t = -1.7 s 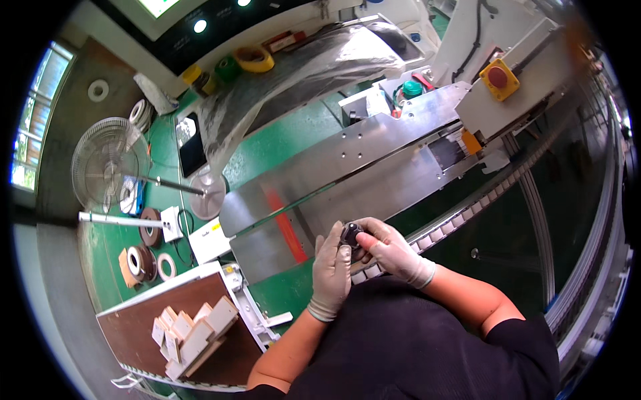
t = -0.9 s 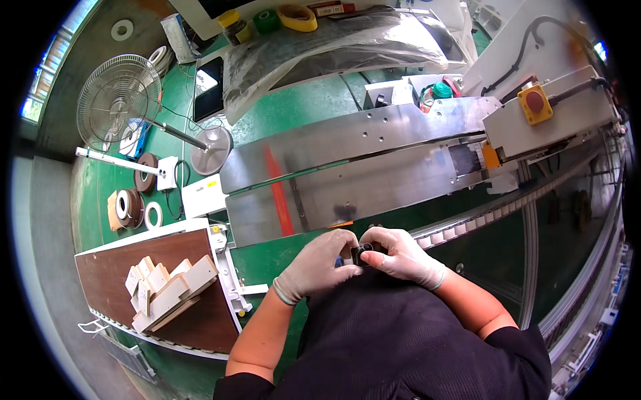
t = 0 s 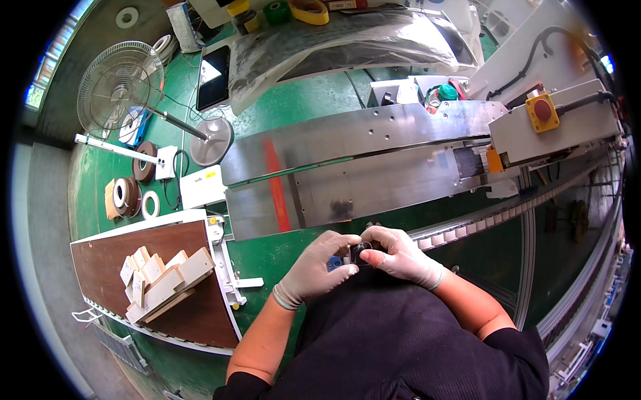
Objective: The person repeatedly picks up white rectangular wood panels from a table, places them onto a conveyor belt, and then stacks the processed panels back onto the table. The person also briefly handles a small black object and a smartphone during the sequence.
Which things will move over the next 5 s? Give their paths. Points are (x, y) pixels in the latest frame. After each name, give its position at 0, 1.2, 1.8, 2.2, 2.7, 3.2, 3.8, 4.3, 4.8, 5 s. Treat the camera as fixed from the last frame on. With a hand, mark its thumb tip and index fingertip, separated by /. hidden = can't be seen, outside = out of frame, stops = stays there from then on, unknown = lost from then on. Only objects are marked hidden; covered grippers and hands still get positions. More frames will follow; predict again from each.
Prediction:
small black device with screen: (360, 253) (370, 248) (368, 244) (369, 242) (361, 228) (263, 168) (257, 168) (200, 99) (209, 82) (210, 81)
left hand: (353, 268)/(357, 238) (353, 244)/(355, 232) (353, 243)/(354, 233) (361, 243)/(363, 247) (357, 227)/(369, 224) (253, 173)/(276, 165) (243, 172)/(264, 148) (199, 108)/(200, 104) (204, 87)/(205, 87) (205, 92)/(206, 90)
right hand: (363, 256)/(362, 246) (374, 245)/(373, 245) (370, 244)/(370, 240) (373, 245)/(370, 235) (367, 231)/(362, 219) (402, 238)/(403, 225) stops

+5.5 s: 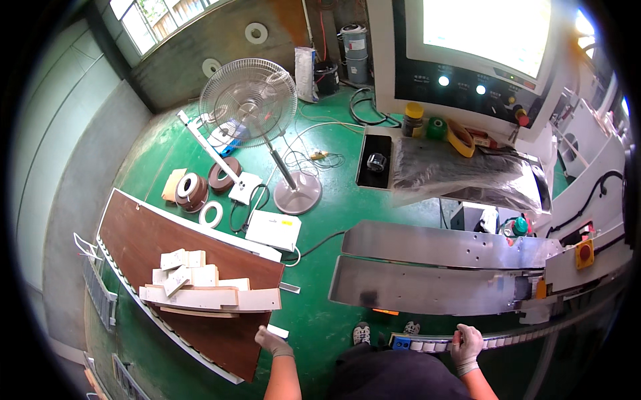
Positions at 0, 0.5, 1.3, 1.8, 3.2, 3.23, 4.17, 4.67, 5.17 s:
short white wood panel: (199, 313) (199, 313) (207, 330) (256, 357) (501, 326) (502, 325) (560, 327) hidden hidden
left hand: (257, 323)/(260, 325) (248, 305)/(254, 307) (250, 332)/(254, 330) (296, 354)/(311, 346) (489, 315)/(480, 328) (490, 315)/(481, 328) (548, 305)/(541, 310) (464, 326)/(450, 327) (240, 314)/(249, 317)
right hand: (457, 332)/(459, 328) (464, 322)/(469, 318) (428, 324)/(431, 319) (318, 349)/(316, 337) (483, 383)/(475, 393) (485, 384)/(477, 393) (548, 361)/(549, 361) (509, 326)/(507, 326) (506, 315)/(507, 316)

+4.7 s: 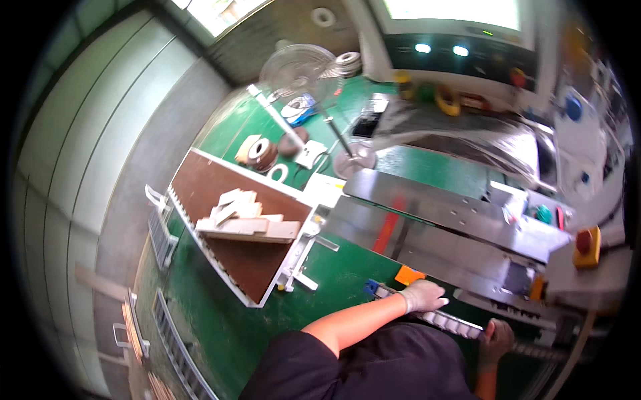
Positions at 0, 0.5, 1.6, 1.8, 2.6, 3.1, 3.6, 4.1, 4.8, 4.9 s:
medium white wood panel with holes: (232, 227) (232, 227) (265, 244) (262, 244) (367, 239) (425, 321) (449, 319) (491, 335) (550, 358) (556, 359)
left hand: (446, 301)/(435, 299) (270, 246)/(276, 250) (306, 256)/(312, 256) (319, 266)/(330, 268) (357, 218)/(370, 223) (433, 297)/(434, 302) (448, 295)/(442, 304) (494, 307)/(484, 320) (548, 330)/(545, 331) (531, 340)/(529, 335)
right hand: (496, 323)/(496, 324) (501, 311)/(504, 315) (394, 276)/(397, 275) (328, 256)/(323, 246) (417, 349)/(433, 361) (388, 388)/(381, 398) (416, 389)/(406, 399) outside outside (540, 385)/(543, 387)

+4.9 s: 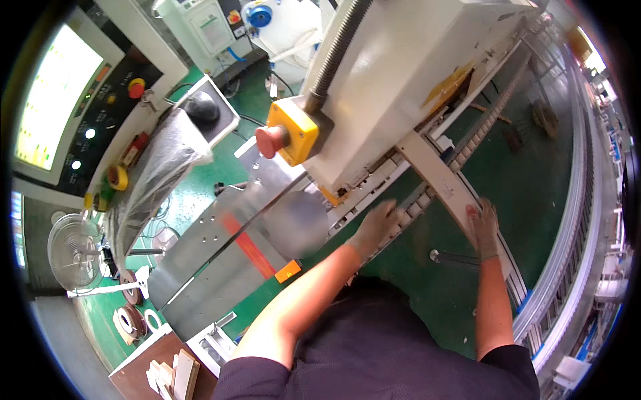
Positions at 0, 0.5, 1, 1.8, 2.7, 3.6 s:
long white wood panel with holes: (184, 377) (184, 377) (184, 377) (207, 375) (241, 339) (343, 288)
left hand: (399, 213)/(395, 209) (241, 332)/(234, 327) (203, 359)/(208, 351) (240, 348)/(245, 337) (187, 359)/(186, 350) (284, 281)/(290, 287)
right hand: (469, 208)/(475, 203) (291, 283)/(298, 277) (271, 287)/(280, 281) (230, 339)/(223, 327) (362, 272)/(380, 279) (391, 364)/(400, 369)

